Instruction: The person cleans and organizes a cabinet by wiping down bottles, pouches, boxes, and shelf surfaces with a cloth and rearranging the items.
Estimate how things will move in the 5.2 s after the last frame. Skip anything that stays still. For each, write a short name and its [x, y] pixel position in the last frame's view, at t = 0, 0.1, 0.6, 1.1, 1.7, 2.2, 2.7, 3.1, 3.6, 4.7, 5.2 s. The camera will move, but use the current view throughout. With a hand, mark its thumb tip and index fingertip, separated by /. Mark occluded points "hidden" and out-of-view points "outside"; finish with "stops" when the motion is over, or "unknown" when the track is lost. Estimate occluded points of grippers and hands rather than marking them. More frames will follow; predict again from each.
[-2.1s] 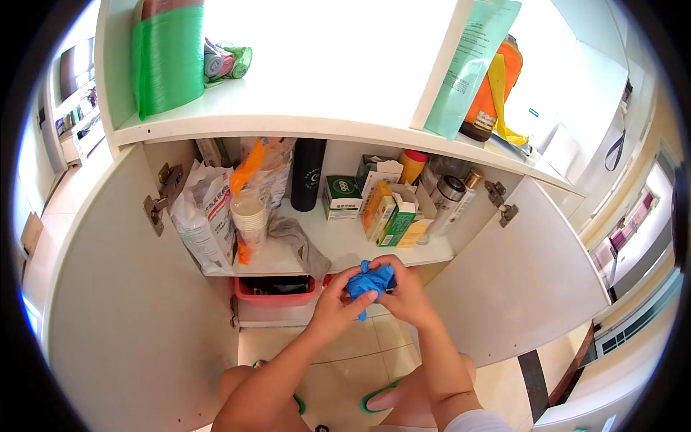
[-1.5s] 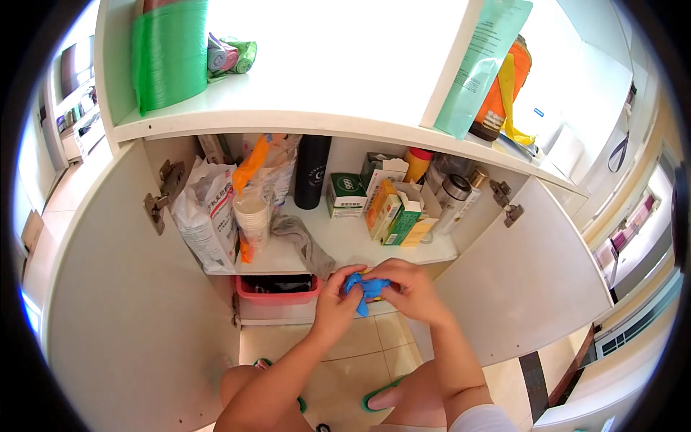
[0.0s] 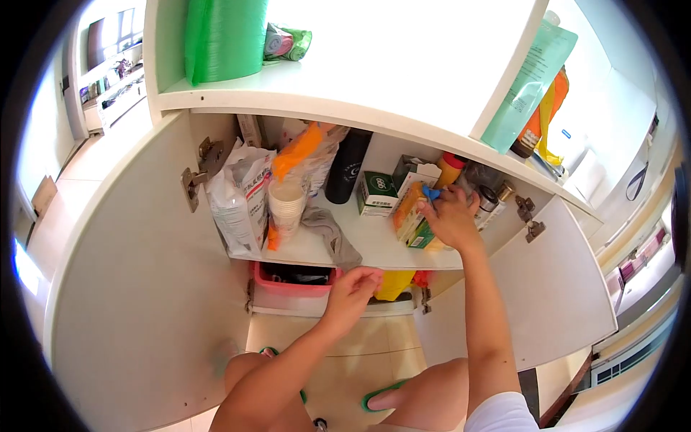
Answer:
grey cloth: [333, 237] [333, 237] [316, 219] [344, 224] [315, 261] [314, 260] [316, 260] [354, 271] [374, 263] [458, 322] [441, 304]
black thermos bottle: [348, 166] [348, 166] [348, 166] [348, 166] [348, 166] [345, 172] [376, 196] [404, 286] [384, 303] [407, 318] [402, 320]
left hand: [375, 277]/[381, 274] [374, 276]/[380, 273] [337, 265]/[332, 248] [335, 269]/[331, 255] [326, 268]/[317, 263] [332, 269]/[319, 260] [337, 276]/[317, 257] [371, 310]/[370, 272] [394, 340]/[380, 282] [408, 347]/[409, 301] [404, 343]/[403, 300]
right hand: [423, 206]/[435, 210] [429, 207]/[438, 202] [330, 237]/[323, 225] [356, 242]/[349, 228] [356, 213]/[352, 190] [336, 153]/[364, 139] [373, 198]/[404, 174] [388, 302]/[420, 266] [423, 303]/[425, 271] [454, 329]/[465, 299] [432, 314]/[435, 288]

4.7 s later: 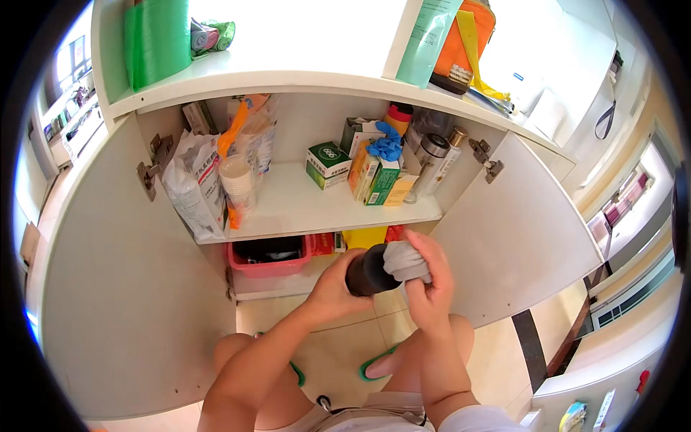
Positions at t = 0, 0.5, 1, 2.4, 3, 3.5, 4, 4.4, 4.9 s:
grey cloth: [405, 260] [383, 244] [416, 238] [370, 243] [377, 304] [400, 286] [392, 208] [346, 295] [340, 298]
black thermos bottle: [369, 272] [366, 275] [380, 271] [355, 288] [339, 259] [358, 252] [366, 261] [351, 238] [343, 233]
left hand: [373, 301]/[366, 253] [370, 298]/[360, 254] [376, 304]/[368, 252] [327, 232]/[374, 240] [298, 221]/[347, 231] [331, 233]/[368, 235] [348, 240]/[351, 217] [323, 225]/[338, 211] [313, 224]/[329, 210]
right hand: [411, 273]/[415, 239] [385, 260]/[380, 232] [413, 251]/[418, 226] [368, 264]/[364, 239] [362, 318]/[380, 293] [373, 310]/[400, 268] [391, 224]/[397, 187] [355, 307]/[337, 294] [345, 309]/[330, 298]

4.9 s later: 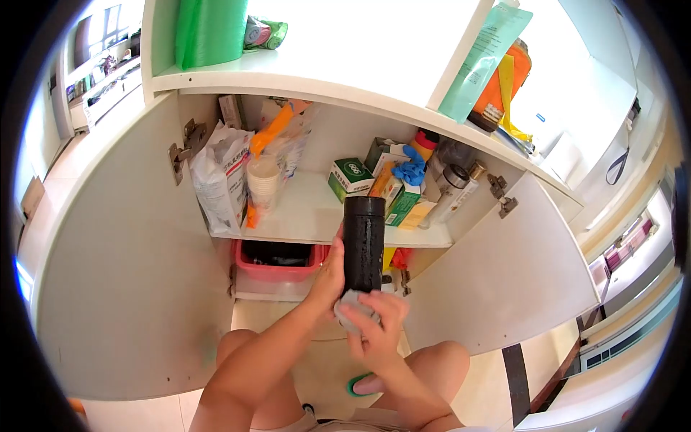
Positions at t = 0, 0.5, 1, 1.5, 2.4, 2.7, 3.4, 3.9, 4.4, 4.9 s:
grey cloth: [353, 310] [404, 237] [398, 310] [381, 328] [423, 252] [374, 324] [382, 333] stops
black thermos bottle: [363, 248] [375, 276] [364, 260] [373, 264] [375, 290] [359, 273] [353, 269] [356, 266] stops
left hand: [337, 235]/[351, 224] [369, 267]/[382, 259] [335, 240]/[377, 252] [347, 240]/[372, 235] [364, 263]/[391, 281] [341, 244]/[377, 255] [337, 234]/[369, 249] [359, 261]/[343, 238] [358, 255]/[339, 231] [357, 258]/[336, 230]
right hand: [356, 321]/[345, 308] [396, 258]/[406, 227] [389, 323]/[407, 289] [364, 334]/[383, 312] [407, 268]/[423, 238] [364, 334]/[373, 306] [364, 343]/[385, 315] [402, 322]/[388, 307] [401, 315]/[389, 306] [398, 307]/[386, 303]

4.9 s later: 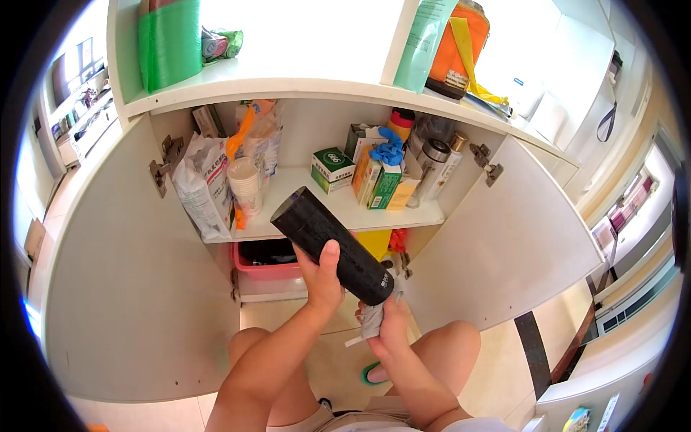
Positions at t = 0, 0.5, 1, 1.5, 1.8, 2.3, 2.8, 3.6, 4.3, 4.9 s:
grey cloth: [375, 316] [418, 301] [404, 268] [426, 265] [429, 251] [385, 242] [375, 239] [358, 233] [353, 229] [351, 228]
black thermos bottle: [333, 246] [344, 238] [369, 277] [382, 272] [387, 274] [393, 285] [364, 253] [455, 192] [447, 185] [447, 185]
left hand: [335, 242]/[314, 218] [364, 259]/[322, 216] [378, 293]/[373, 247] [383, 294]/[380, 248] [378, 297]/[371, 246] [393, 322]/[390, 260] [382, 272]/[357, 232] [357, 241]/[353, 216] [339, 234]/[345, 213] [335, 232]/[342, 211]
right hand: [390, 288]/[378, 286] [422, 291]/[412, 289] [394, 277]/[406, 245] [418, 268]/[438, 241] [418, 254]/[432, 237] [400, 263]/[393, 239] [373, 304]/[390, 260] [432, 209]/[461, 200] [428, 199]/[456, 190] [428, 211]/[450, 199]

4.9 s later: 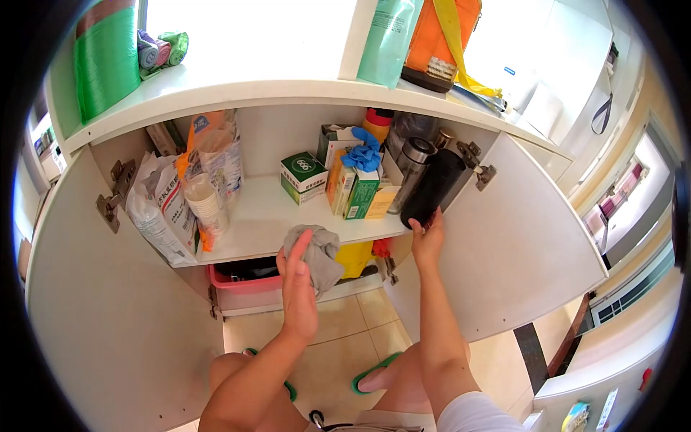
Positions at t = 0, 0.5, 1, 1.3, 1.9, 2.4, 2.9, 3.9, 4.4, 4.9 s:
grey cloth: [317, 255] [318, 257] [301, 259] [272, 256] [256, 273] [252, 263] [250, 258] [254, 260] [255, 260] [244, 240]
orange and clear bag of paper cups: [208, 181] [208, 181] [208, 181] [208, 181] [207, 183] [219, 180] [230, 180] [291, 170] [292, 169] [288, 163]
left hand: [298, 263]/[307, 234] [302, 261]/[310, 235] [296, 257]/[290, 236] [269, 258]/[257, 236] [236, 256]/[230, 244] [236, 258]/[226, 244] [238, 251]/[227, 231] [250, 260]/[236, 241] [252, 261]/[235, 240] [211, 247]/[229, 234]
right hand: [411, 219]/[436, 204] [412, 217]/[437, 206] [415, 225]/[426, 216] [325, 230]/[326, 217] [196, 222]/[231, 177] [216, 217]/[240, 179] [238, 237]/[254, 181] [291, 210]/[314, 178] [311, 211]/[333, 180] [251, 256]/[245, 231]

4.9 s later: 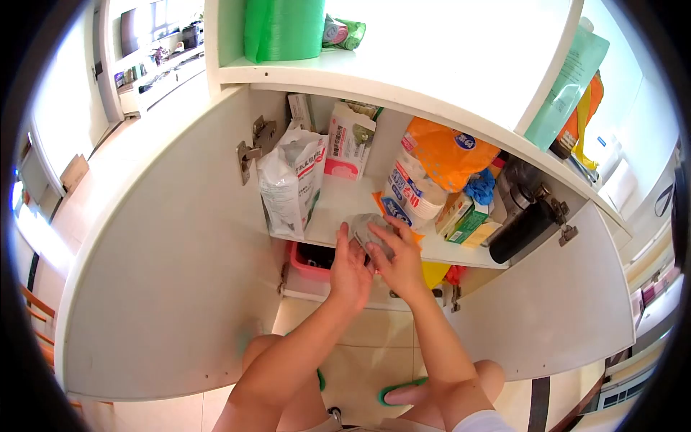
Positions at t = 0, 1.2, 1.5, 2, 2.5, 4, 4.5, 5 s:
grey cloth: [369, 233] [334, 189] [343, 183] [338, 235] [338, 240] [328, 214] hidden hidden
pink and white box with green sachets: [350, 141] [350, 141] [350, 141] [350, 141] [350, 141] [379, 201] [356, 223] [372, 243]
right hand: [371, 250]/[373, 225] [337, 200]/[332, 192] [343, 194]/[339, 183] [353, 251]/[354, 229] [360, 193]/[370, 172] [373, 235]/[395, 228] [361, 277]/[380, 253] [408, 300]/[420, 282]

